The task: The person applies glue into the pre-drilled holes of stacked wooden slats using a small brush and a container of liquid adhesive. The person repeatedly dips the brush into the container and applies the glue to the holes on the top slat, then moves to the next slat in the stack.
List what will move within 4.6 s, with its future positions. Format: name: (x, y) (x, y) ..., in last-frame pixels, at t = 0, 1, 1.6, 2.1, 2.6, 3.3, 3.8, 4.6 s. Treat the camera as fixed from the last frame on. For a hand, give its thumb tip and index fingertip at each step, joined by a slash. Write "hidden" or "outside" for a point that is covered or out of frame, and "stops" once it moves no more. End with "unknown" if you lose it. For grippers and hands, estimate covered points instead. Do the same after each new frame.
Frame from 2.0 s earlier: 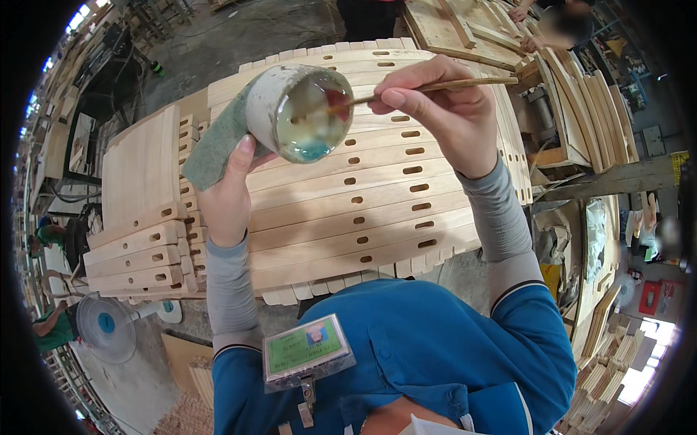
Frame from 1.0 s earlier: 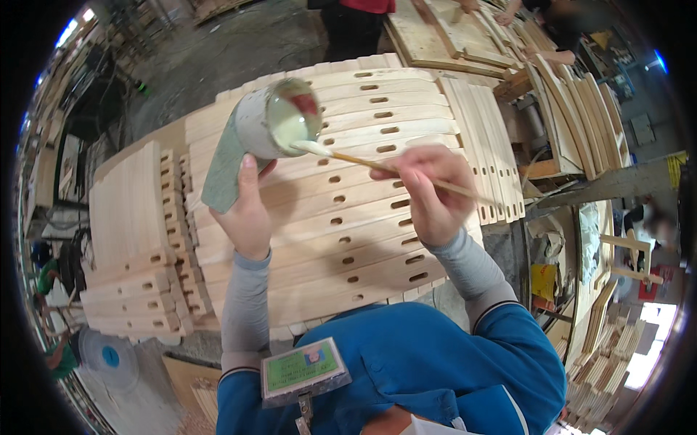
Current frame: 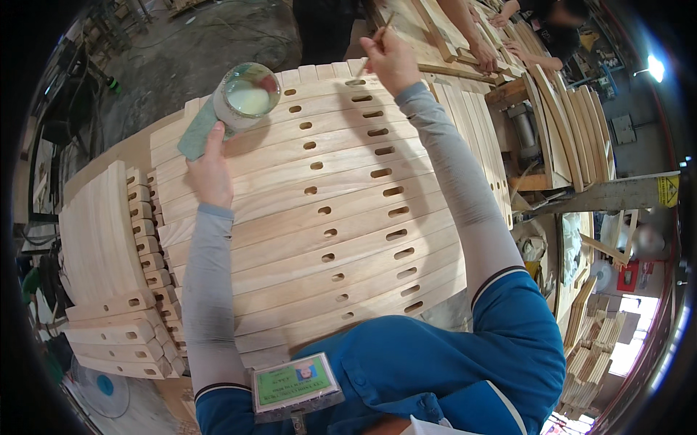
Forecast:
white glue cup: (246, 96) (307, 122) (252, 118) (245, 119) (261, 117) (283, 122) (271, 119) (276, 121)
thin wooden glue brush: (375, 48) (449, 93) (424, 72) (362, 67) (400, 67) (361, 97) (415, 82) (398, 77)
green sandpaper piece: (197, 133) (215, 169) (206, 160) (204, 162) (214, 155) (228, 155) stops
left hand: (215, 126)/(211, 115) (254, 157)/(257, 129) (228, 149)/(221, 137) (222, 151)/(219, 140) (232, 146)/(232, 134) (248, 147)/(253, 133) (240, 147)/(242, 131) (243, 147)/(247, 132)
right hand: (358, 41)/(371, 46) (456, 85)/(445, 90) (423, 57)/(420, 66) (353, 66)/(366, 67) (390, 63)/(393, 63) (377, 88)/(371, 92) (424, 67)/(423, 73) (379, 81)/(391, 83)

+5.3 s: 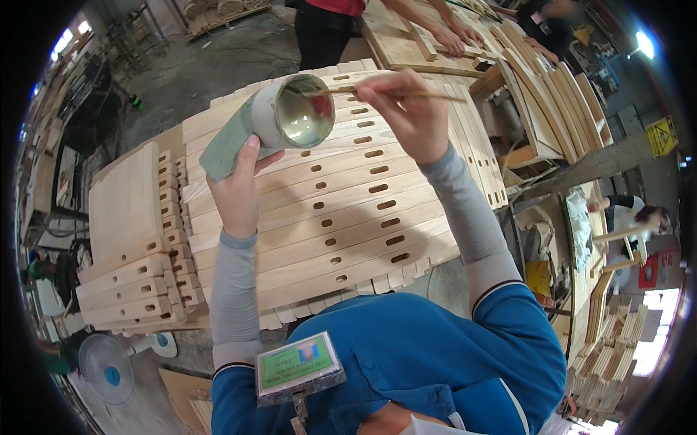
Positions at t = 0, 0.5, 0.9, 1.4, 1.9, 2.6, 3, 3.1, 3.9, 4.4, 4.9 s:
white glue cup: (293, 112) (253, 128) (255, 119) (255, 125) (258, 126) (283, 130) (257, 134) (273, 141) (262, 129) (262, 133) (256, 134)
thin wooden glue brush: (381, 92) (368, 175) (365, 186) (391, 83) (381, 81) (393, 107) (374, 199) (373, 185) (381, 98) (367, 103) (403, 105)
green sandpaper piece: (227, 145) (201, 200) (211, 185) (223, 161) (225, 162) (234, 174) (216, 197) (221, 199) (233, 168) (233, 170) (218, 186)
left hand: (253, 136)/(256, 119) (221, 182)/(205, 157) (233, 164)/(225, 142) (234, 152)/(232, 144) (237, 154)/(237, 146) (252, 161)/(251, 144) (239, 188)/(223, 164) (243, 195)/(227, 169) (244, 160)/(243, 153) (246, 160)/(245, 154) (235, 172)/(229, 154)
right hand: (363, 98)/(368, 94) (371, 188)/(381, 178) (369, 184)/(381, 179) (382, 76)/(386, 82) (364, 81)/(374, 82) (386, 103)/(391, 100) (383, 210)/(397, 202) (379, 201)/(396, 188) (371, 96)/(378, 98) (360, 98)/(370, 98) (402, 104)/(405, 99)

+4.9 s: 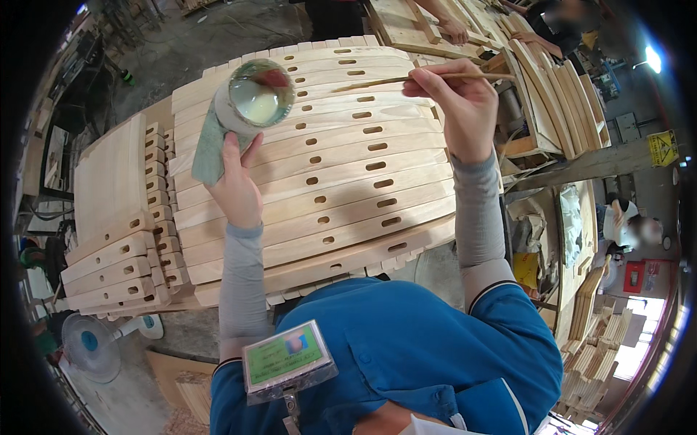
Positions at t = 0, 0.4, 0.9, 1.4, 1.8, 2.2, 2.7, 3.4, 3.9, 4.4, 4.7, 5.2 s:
white glue cup: (255, 97) (235, 106) (253, 100) (247, 111) (251, 114) (254, 112) (259, 113) (227, 105) (229, 90) (239, 102) stops
thin wooden glue brush: (419, 78) (356, 213) (380, 202) (397, 90) (370, 94) (387, 89) (397, 110) (362, 181) (340, 90) (329, 71) (324, 71) (336, 90)
green sandpaper piece: (209, 150) (196, 191) (207, 178) (211, 152) (215, 155) (215, 153) (208, 169) (184, 185) (196, 144) (206, 140) stops
left hand: (228, 135)/(224, 117) (215, 171)/(189, 146) (232, 160)/(213, 133) (227, 143)/(224, 131) (230, 144)/(227, 131) (229, 145)/(227, 130) (228, 159)/(215, 135) (207, 168)/(183, 141) (212, 129)/(202, 110) (220, 129)/(210, 119) stops
right hand: (419, 77)/(422, 72) (365, 221)/(379, 218) (393, 204)/(409, 198) (393, 80)/(395, 85) (364, 89)/(373, 91) (373, 89)/(383, 91) (387, 115)/(397, 107) (364, 205)/(387, 195) (358, 82)/(366, 87) (314, 69)/(327, 72) (310, 69)/(324, 70) (323, 84)/(333, 88)

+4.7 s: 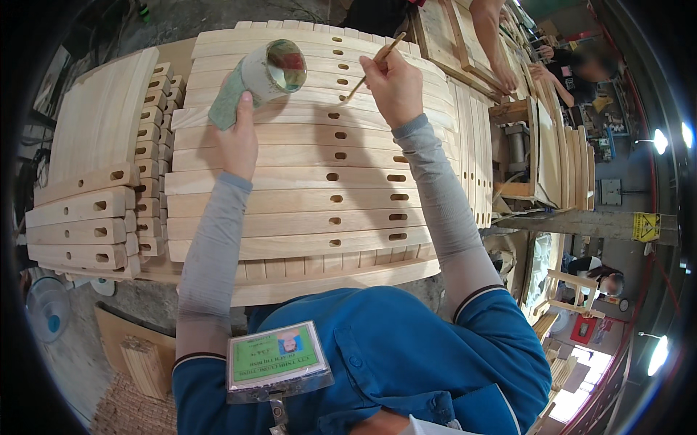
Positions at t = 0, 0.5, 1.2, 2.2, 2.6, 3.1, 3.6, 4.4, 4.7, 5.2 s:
white glue cup: (274, 70) (274, 71) (275, 72) (212, 91) (177, 102) (169, 105) (170, 96) (126, 186) (132, 199) (169, 202)
thin wooden glue brush: (374, 67) (379, 91) (368, 88) (513, 171) (463, 150) (454, 147) (475, 128) (415, 250) (420, 240) (414, 238)
green sandpaper piece: (227, 101) (227, 102) (228, 101) (148, 121) (137, 130) (134, 135) (132, 126) (102, 239) (109, 251) (139, 252)
bunch of slotted wooden slats: (341, 67) (341, 67) (341, 67) (341, 67) (333, 79) (326, 78) (327, 57) stops
curved slotted wooden slat: (332, 284) (332, 284) (332, 284) (332, 284) (332, 284) (332, 284) (332, 284) (326, 273) (325, 267) (325, 260)
left hand: (246, 93)/(237, 78) (246, 93)/(239, 78) (246, 95)/(245, 87) (167, 111)/(171, 100) (144, 123)/(151, 120) (138, 125)/(145, 120) (136, 116)/(145, 106) (106, 225)/(109, 196) (111, 239)/(115, 211) (140, 243)/(139, 213)
right hand: (360, 60)/(372, 66) (368, 80)/(375, 88) (358, 83)/(364, 84) (486, 154)/(491, 142) (445, 143)/(452, 136) (443, 136)/(443, 132) (445, 127)/(457, 118) (386, 279)/(390, 265) (387, 265)/(393, 258) (378, 269)/(386, 245)

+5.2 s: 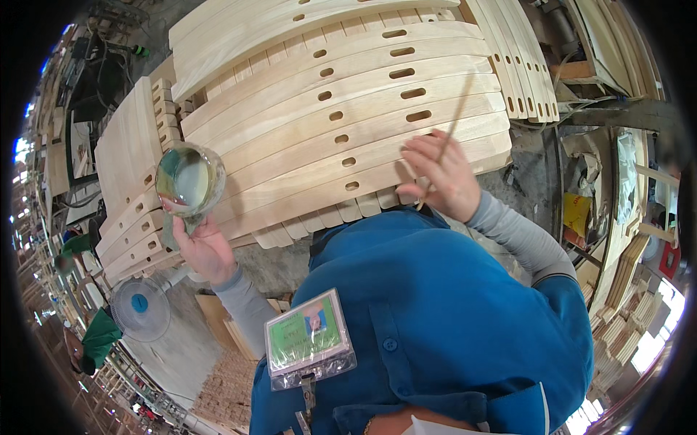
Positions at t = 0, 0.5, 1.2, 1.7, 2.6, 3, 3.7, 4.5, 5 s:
white glue cup: (191, 179) (199, 171) (198, 139) (200, 174) (174, 296) (119, 289) (97, 274) (93, 188) (94, 173)
thin wooden glue brush: (446, 139) (378, 141) (359, 122) (302, 139) (182, 191) (119, 217) (102, 160) (151, 102) (153, 76)
green sandpaper piece: (176, 228) (179, 218) (174, 182) (172, 217) (190, 322) (127, 317) (108, 291) (93, 210) hidden
curved slotted wooden slat: (352, 186) (351, 187) (339, 172) (325, 175) stops
bunch of slotted wooden slats: (332, 105) (332, 109) (323, 93) stops
small bunch of slotted wooden slats: (129, 237) (129, 237) (129, 237) (129, 237) (129, 237) (120, 238) (103, 189) (125, 168) (108, 159)
left hand: (173, 221)/(171, 198) (178, 210)/(178, 189) (173, 176)/(175, 151) (179, 212)/(179, 190) (180, 331)/(175, 312) (126, 316)/(124, 304) (103, 296)/(104, 285) (88, 211)/(91, 196) (88, 195)/(91, 182)
right hand: (413, 185)/(412, 154) (370, 178)/(357, 147) (349, 173)/(341, 137) (341, 184)/(347, 144) (195, 223)/(149, 175) (148, 249)/(114, 218) (126, 184)/(100, 165) (142, 120)/(149, 92) (138, 97)/(143, 72)

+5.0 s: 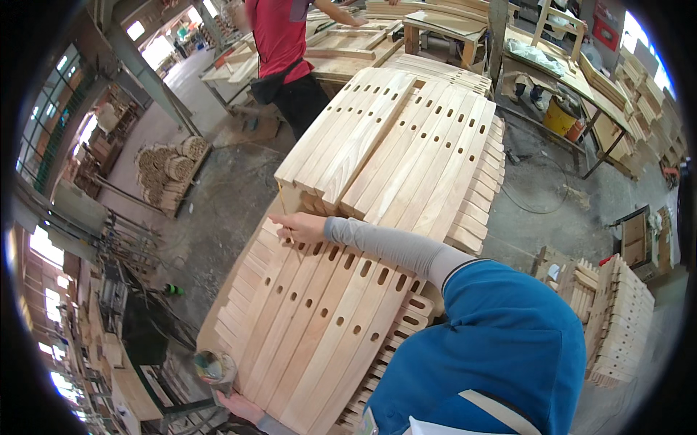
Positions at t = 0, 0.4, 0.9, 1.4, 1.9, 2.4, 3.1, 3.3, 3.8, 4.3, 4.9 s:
white glue cup: (216, 369) (206, 363) (229, 328) (245, 329) (255, 333) stops
thin wooden glue brush: (285, 209) (270, 198) (260, 247) (258, 230) (268, 241) stops
left hand: (216, 393)/(214, 381) (206, 366)/(200, 355) (218, 334)/(217, 321) (222, 340)/(227, 331) stops
right hand: (277, 232)/(267, 214) (278, 250)/(265, 231) (268, 283)/(263, 274) (267, 266)/(259, 259) (269, 261)/(263, 264) stops

